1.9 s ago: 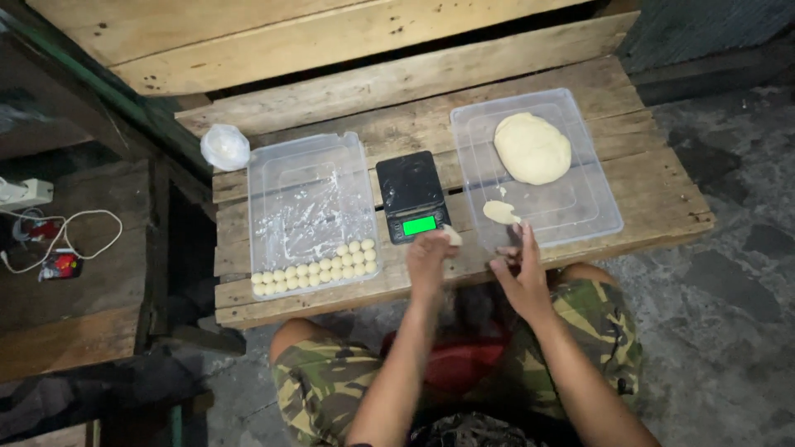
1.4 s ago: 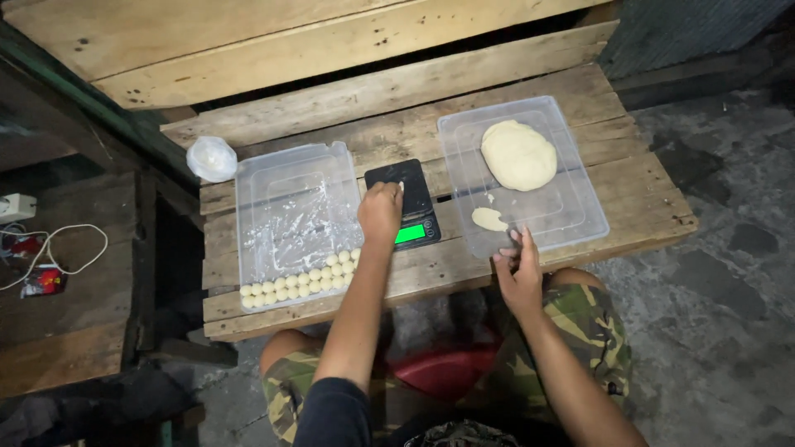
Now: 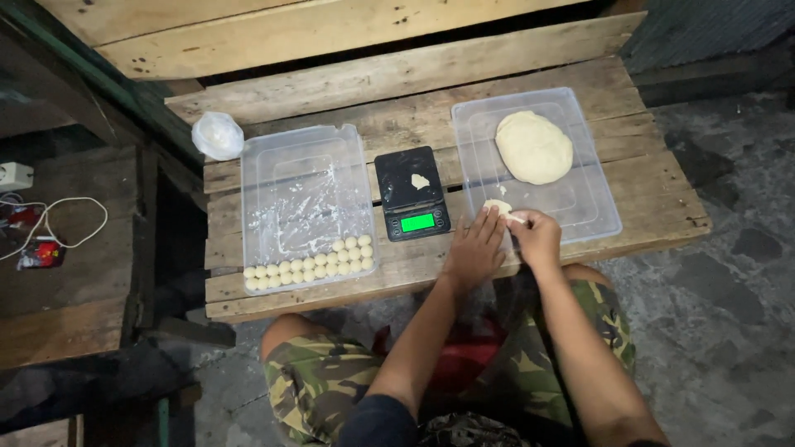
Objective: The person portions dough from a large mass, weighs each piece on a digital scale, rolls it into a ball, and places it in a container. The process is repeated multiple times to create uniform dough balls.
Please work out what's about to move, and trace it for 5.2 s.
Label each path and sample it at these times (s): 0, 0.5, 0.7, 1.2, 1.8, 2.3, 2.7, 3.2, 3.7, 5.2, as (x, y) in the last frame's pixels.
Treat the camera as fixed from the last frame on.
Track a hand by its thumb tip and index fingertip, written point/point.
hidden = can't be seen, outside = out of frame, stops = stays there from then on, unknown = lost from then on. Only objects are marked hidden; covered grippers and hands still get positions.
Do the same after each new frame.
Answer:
left hand: (506, 250)/(506, 218) (508, 249)/(511, 219) (507, 250)/(512, 219) (505, 250)/(512, 218) (494, 273)/(490, 257) (444, 218)/(442, 218) (416, 174)/(417, 172) (422, 185)/(415, 175) (406, 181)/(402, 181) (479, 306)/(473, 306)
right hand: (510, 220)/(513, 215) (515, 224)/(521, 218) (513, 221)/(517, 222) (540, 220)/(542, 210) (532, 250)/(510, 220) (554, 243)/(511, 237) (531, 249)/(511, 243) (532, 249)/(507, 242) (528, 248)/(505, 241) (508, 223)/(514, 223)

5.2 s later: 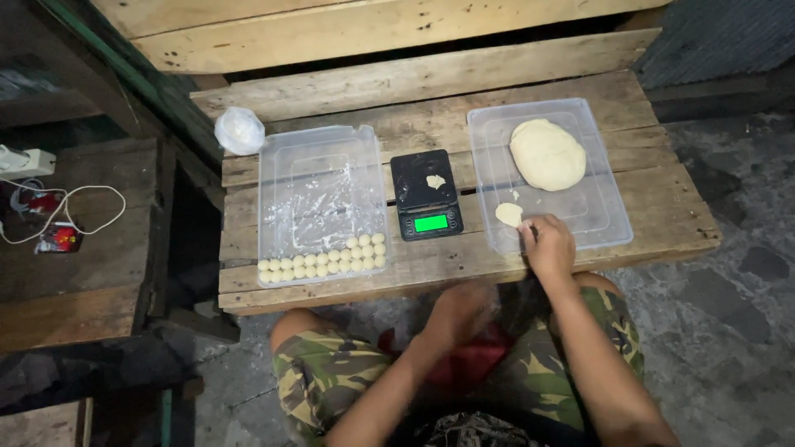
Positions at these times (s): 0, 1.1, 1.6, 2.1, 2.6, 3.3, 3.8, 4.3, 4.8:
left hand: (494, 305)/(487, 305) (502, 348)/(509, 334) (477, 329)/(488, 315) (476, 330)/(486, 316) (473, 331)/(484, 318) (477, 339)/(475, 334) (472, 338)/(472, 331) (473, 338)/(472, 331) (517, 265)/(523, 228)
right hand: (522, 226)/(527, 226) (461, 190)/(455, 172) (436, 184)/(442, 173) (439, 177)/(440, 167) (437, 186)/(443, 176) (518, 238)/(527, 226) (519, 228)/(526, 226) (516, 225)/(527, 220) (522, 225)/(527, 227)

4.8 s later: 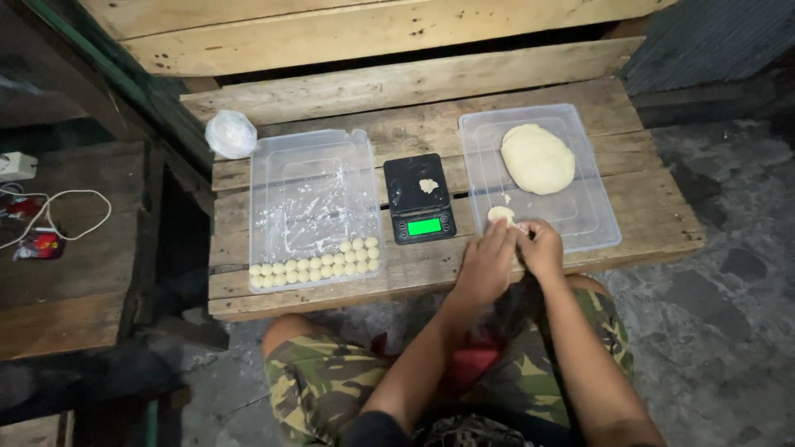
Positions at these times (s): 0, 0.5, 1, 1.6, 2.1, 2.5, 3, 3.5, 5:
left hand: (509, 266)/(514, 230) (505, 266)/(510, 234) (470, 338)/(469, 333) (465, 332)/(469, 323) (466, 340)/(466, 336) (462, 341)/(460, 331) stops
right hand: (514, 228)/(518, 229) (525, 222)/(518, 216) (432, 183)/(433, 187) (432, 170)/(441, 171) (508, 229)/(520, 216) (510, 232)/(521, 219) (481, 198)/(485, 203) (507, 194)/(505, 201) (425, 188)/(426, 181)

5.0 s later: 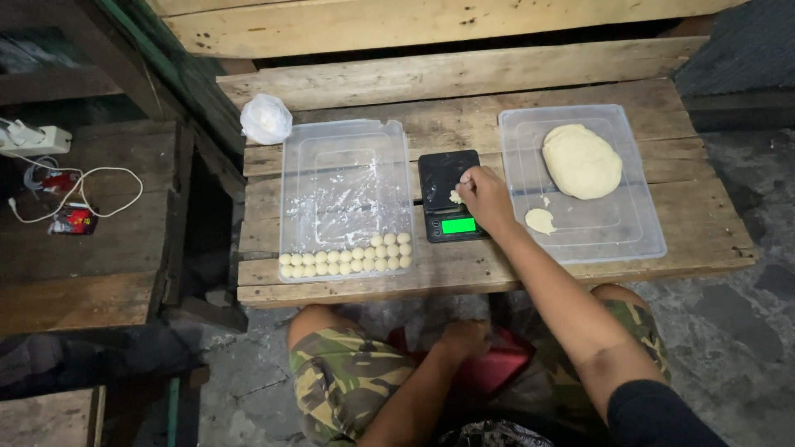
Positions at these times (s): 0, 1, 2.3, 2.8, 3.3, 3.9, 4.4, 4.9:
right hand: (462, 187)/(464, 180) (544, 235)/(552, 228) (487, 222)/(488, 195) (457, 194)/(460, 195) (511, 183)/(511, 176) (562, 236)/(577, 238) (575, 232)/(571, 235) (562, 233)/(563, 234)

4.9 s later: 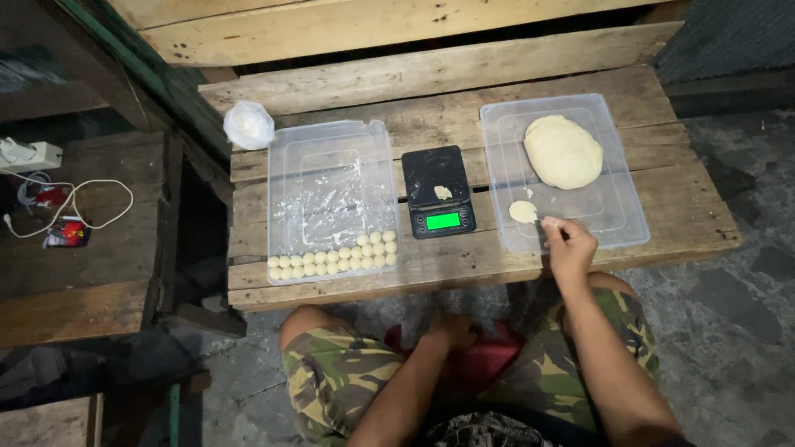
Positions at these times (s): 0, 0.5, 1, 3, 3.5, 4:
left hand: (479, 335)/(472, 324) (480, 336)/(471, 327) (479, 338)/(473, 331) (486, 371)/(511, 319) (449, 362)/(497, 304) (493, 353)/(501, 321)
right hand: (544, 223)/(545, 224) (521, 220)/(527, 227) (437, 199)/(436, 185) (508, 339)/(514, 328) (500, 372)/(518, 320) (502, 413)/(507, 334)

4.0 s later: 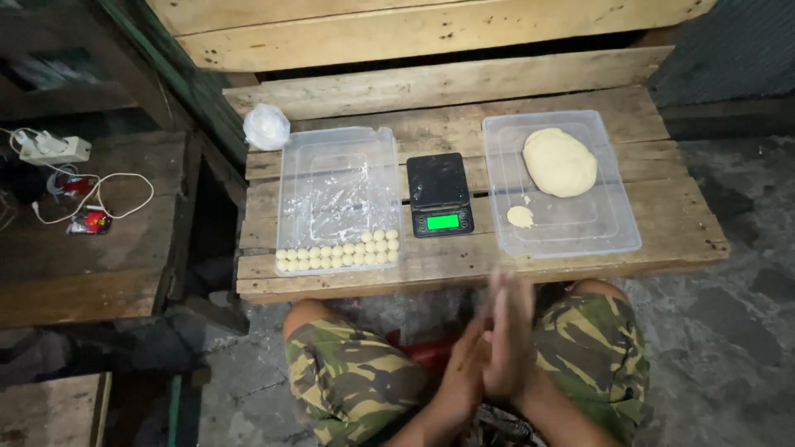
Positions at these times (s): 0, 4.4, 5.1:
left hand: (482, 331)/(492, 306) (354, 252)/(352, 225) (511, 289)/(516, 279)

